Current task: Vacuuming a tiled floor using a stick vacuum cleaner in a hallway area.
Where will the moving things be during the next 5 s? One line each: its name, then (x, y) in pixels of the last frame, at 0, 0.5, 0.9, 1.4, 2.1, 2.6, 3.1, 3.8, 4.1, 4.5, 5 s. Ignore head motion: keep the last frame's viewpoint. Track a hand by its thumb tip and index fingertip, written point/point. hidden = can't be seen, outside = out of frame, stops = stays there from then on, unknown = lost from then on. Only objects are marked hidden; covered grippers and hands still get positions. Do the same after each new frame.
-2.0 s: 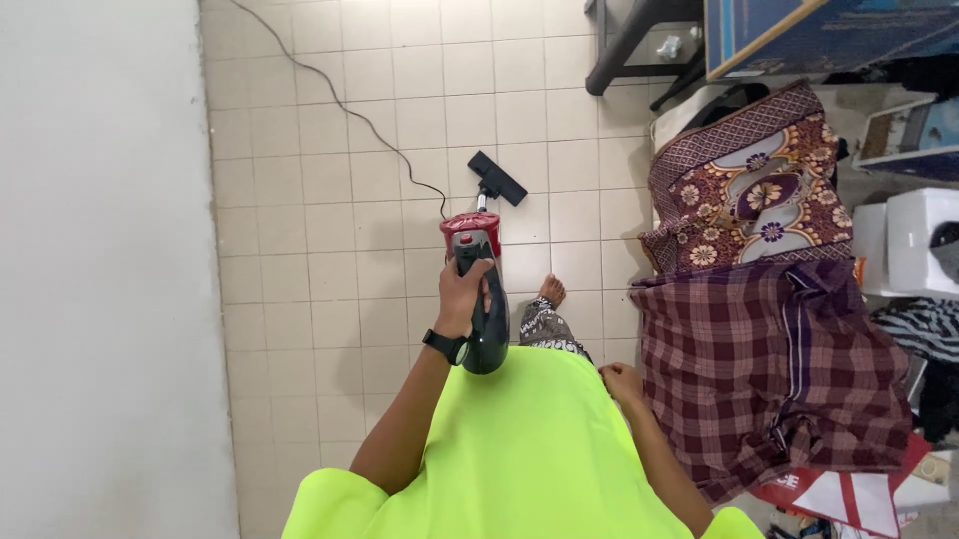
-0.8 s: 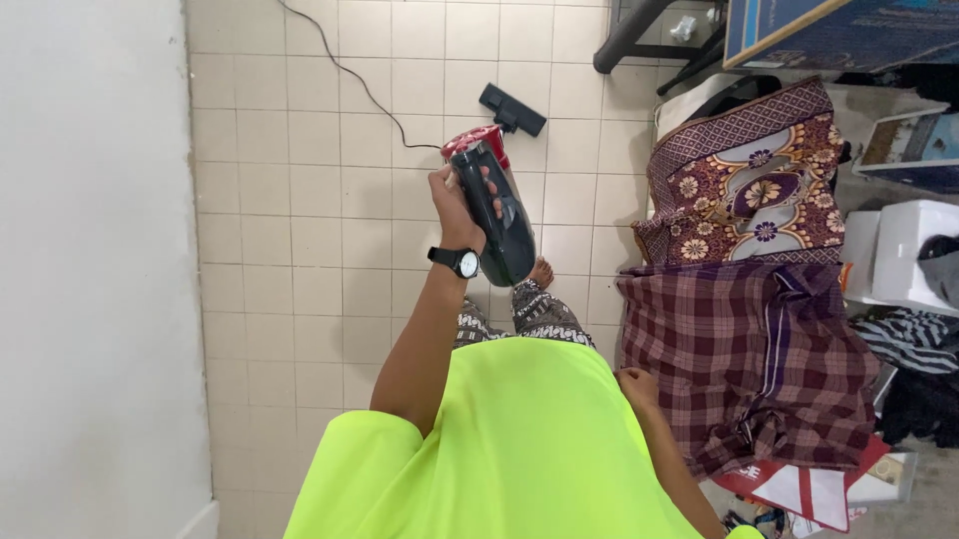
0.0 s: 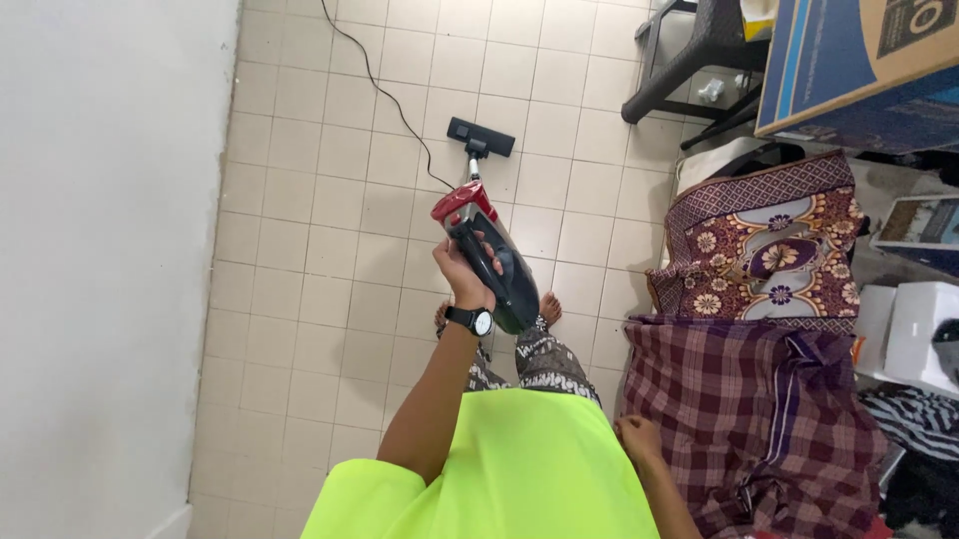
red and black stick vacuum cleaner: (470, 220) (489, 201) (485, 258) (465, 262) (442, 199) (419, 218) (411, 208) (405, 230) (399, 265) (419, 278) (438, 247)
left hand: (448, 238)/(484, 236) (468, 221)/(495, 217) (466, 285)/(502, 284) (445, 271)/(477, 270) (420, 210)/(450, 212) (401, 224)/(437, 229) (393, 218)/(429, 221) (387, 240)/(419, 250) (384, 276)/(426, 284) (411, 291)/(447, 286) (388, 334)/(403, 327)
right hand: (618, 421)/(612, 425) (643, 430)/(635, 435) (633, 398)/(633, 401) (633, 386)/(630, 384) (595, 421)/(598, 422) (570, 407)/(568, 407) (554, 419)/(552, 420) (528, 374)/(526, 376) (430, 316)/(442, 319) (423, 323)/(438, 304) (443, 293)/(450, 278)

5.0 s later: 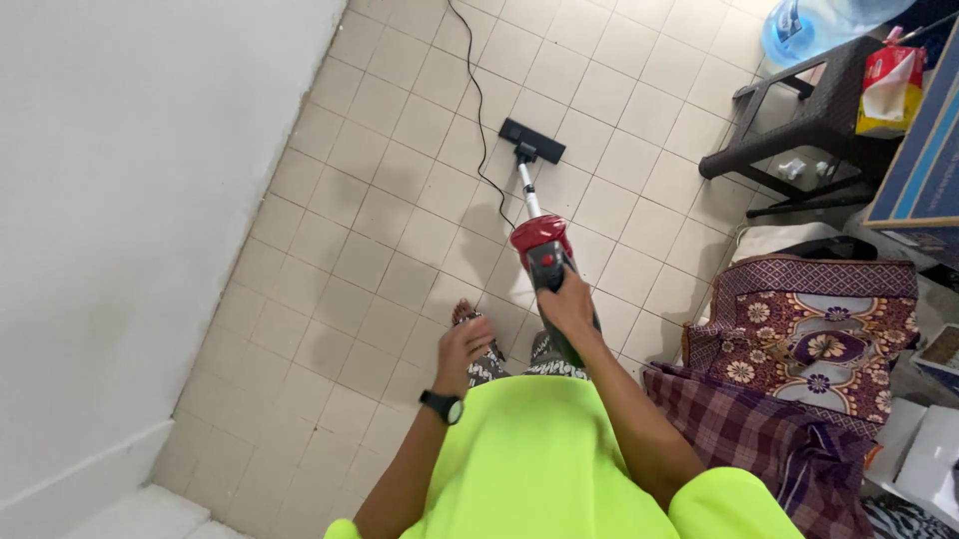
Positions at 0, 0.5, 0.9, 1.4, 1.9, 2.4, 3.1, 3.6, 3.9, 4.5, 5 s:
red and black stick vacuum cleaner: (544, 249) (515, 189) (495, 255) (496, 271) (512, 197) (494, 159) (413, 196) (409, 190) (421, 157) (340, 130) (288, 163)
left hand: (475, 318)/(485, 315) (377, 403)/(382, 408) (376, 362)/(380, 363) (379, 348)/(385, 348) (475, 276)/(479, 271) (476, 237)/(482, 227) (423, 249)/(432, 245) (422, 241)/(429, 229) (428, 191)/(433, 185) (338, 160)/(332, 169) (290, 184)/(291, 195)
right hand: (537, 294)/(544, 281) (506, 211)/(515, 219) (492, 287)/(499, 290) (493, 303)/(502, 306) (502, 228)/(513, 222) (482, 186)/(492, 186) (405, 232)/(412, 233) (385, 236)/(396, 212) (401, 217)/(424, 184) (498, 326)/(505, 321) (498, 332)/(499, 334)

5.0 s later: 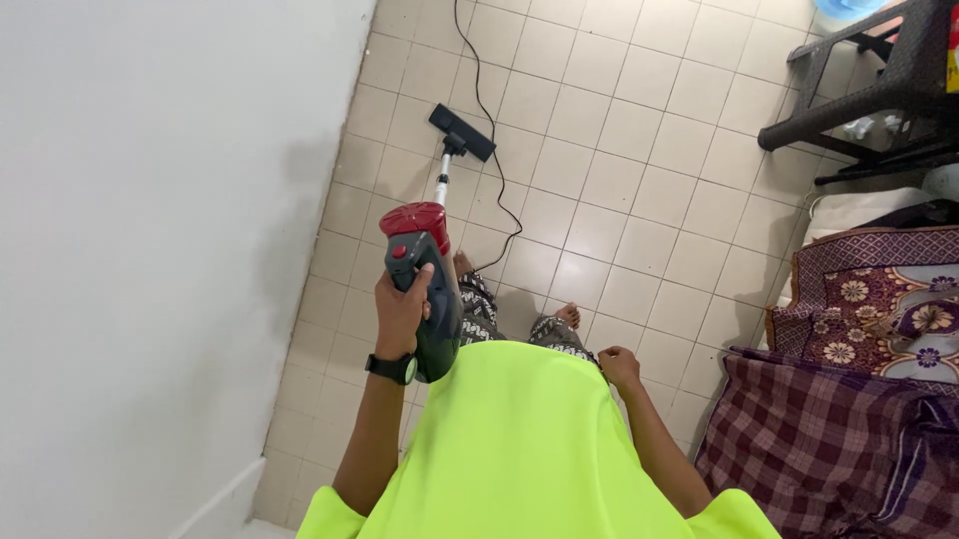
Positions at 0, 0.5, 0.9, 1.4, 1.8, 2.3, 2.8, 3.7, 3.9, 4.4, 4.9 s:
red and black stick vacuum cleaner: (418, 240) (422, 246) (435, 230) (462, 192) (434, 225) (426, 240) (437, 168) (382, 207) (381, 178) (381, 157) (382, 220)
left hand: (425, 262)/(423, 269) (428, 262)/(421, 266) (442, 253)/(431, 247) (464, 212)/(448, 201) (439, 246)/(435, 251) (434, 258)/(435, 270) (443, 181)/(436, 181) (399, 232)/(397, 244) (398, 200)/(398, 206) (404, 175)/(404, 183) (407, 235)/(407, 245)
right hand: (602, 353)/(600, 354) (607, 363)/(606, 363) (601, 363)/(599, 363) (594, 380)/(594, 380) (589, 366)/(591, 367) (598, 365)/(599, 365) (596, 405)/(596, 409) (575, 350)/(572, 357) (571, 349)/(570, 355) (575, 339)/(573, 343) (586, 320)/(586, 324)

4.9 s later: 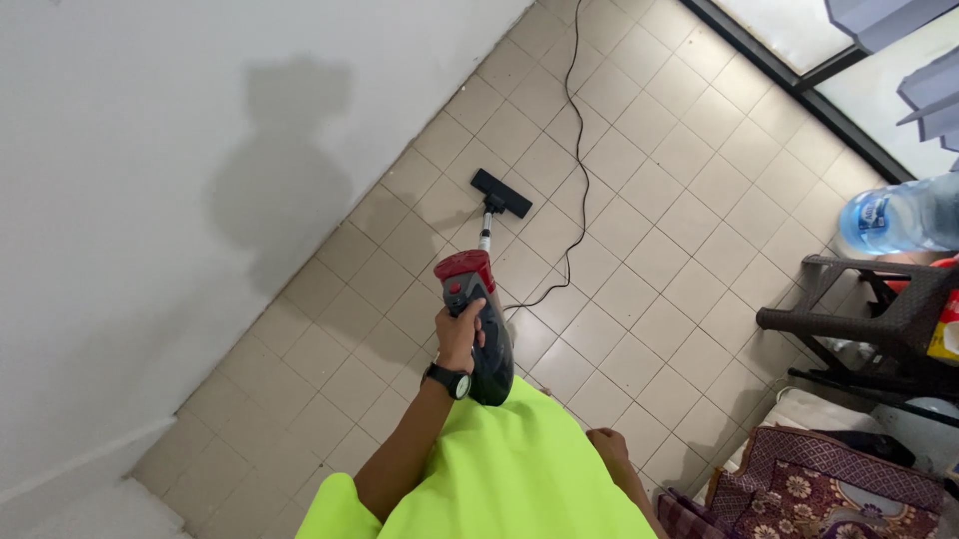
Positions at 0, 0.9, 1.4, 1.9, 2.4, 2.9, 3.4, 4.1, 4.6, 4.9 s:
red and black stick vacuum cleaner: (468, 279) (473, 192) (438, 257) (421, 234) (438, 162) (396, 222) (385, 224) (419, 153) (383, 222) (389, 263)
left hand: (484, 303)/(479, 311) (483, 210)/(479, 218) (451, 283)/(446, 290) (431, 254)/(425, 260) (444, 184)/(437, 193) (404, 244)/(397, 253) (394, 247)/(386, 255) (422, 175)/(415, 182) (391, 244)/(383, 249) (404, 292)/(398, 301)
right hand: (589, 433)/(585, 435) (564, 442)/(560, 444) (580, 434)/(577, 436) (575, 425)/(575, 429) (550, 438)/(547, 444) (561, 421)/(559, 424) (563, 430)/(562, 432) (542, 434)/(542, 440) (559, 436)/(556, 439) (566, 443)/(563, 445)

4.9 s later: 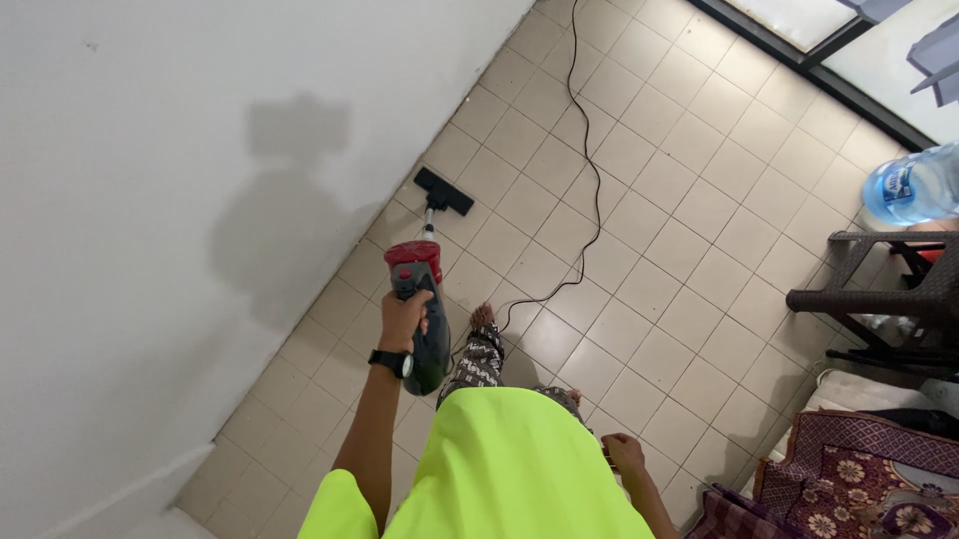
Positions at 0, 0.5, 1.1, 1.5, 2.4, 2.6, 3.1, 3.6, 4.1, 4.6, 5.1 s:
red and black stick vacuum cleaner: (415, 268) (441, 235) (495, 199) (483, 256) (518, 218) (535, 200) (542, 252) (541, 303) (567, 241) (587, 229) (564, 293)
left hand: (432, 296)/(426, 304) (454, 267)/(447, 275) (505, 230)/(496, 236) (503, 284)/(494, 296) (528, 251)/(518, 255) (544, 234)/(533, 235) (554, 289)/(546, 290) (556, 334)/(549, 338) (573, 277)/(563, 279) (593, 263)/(585, 264) (578, 328)/(569, 329)
right hand: (603, 438)/(600, 440) (594, 444)/(591, 445) (585, 454)/(579, 456) (612, 454)/(606, 454) (599, 452)/(594, 452) (592, 454)/(585, 453) (622, 469)/(613, 468) (640, 478)/(631, 477) (612, 475)/(603, 473) (603, 481)/(594, 479) (625, 482)/(623, 482)

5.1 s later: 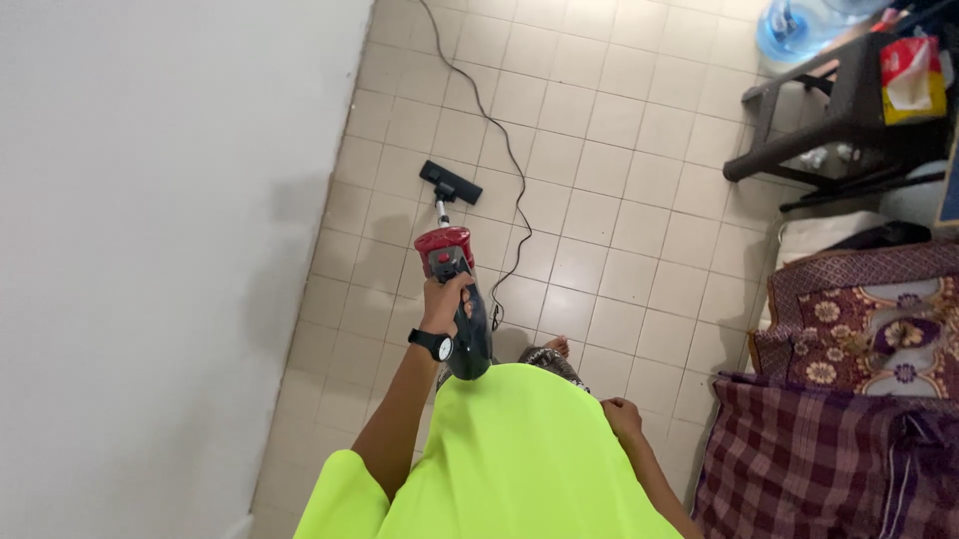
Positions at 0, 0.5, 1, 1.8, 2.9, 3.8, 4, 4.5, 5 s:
red and black stick vacuum cleaner: (447, 253) (459, 266) (472, 192) (492, 263) (541, 254) (583, 198) (578, 212) (581, 301) (598, 293)
left hand: (472, 280)/(467, 284) (486, 298)/(478, 303) (493, 225)/(481, 230) (532, 278)/(523, 284) (503, 294)/(510, 296) (403, 364)/(401, 367) (408, 356)/(407, 358) (424, 347)/(426, 348) (429, 341)/(431, 342)
right hand: (596, 403)/(598, 404) (613, 408)/(606, 409) (582, 428)/(579, 428) (530, 316)/(539, 309) (554, 302)/(556, 294) (583, 231)/(591, 229) (578, 246)/(588, 245) (588, 344)/(596, 341) (604, 333)/(610, 330)

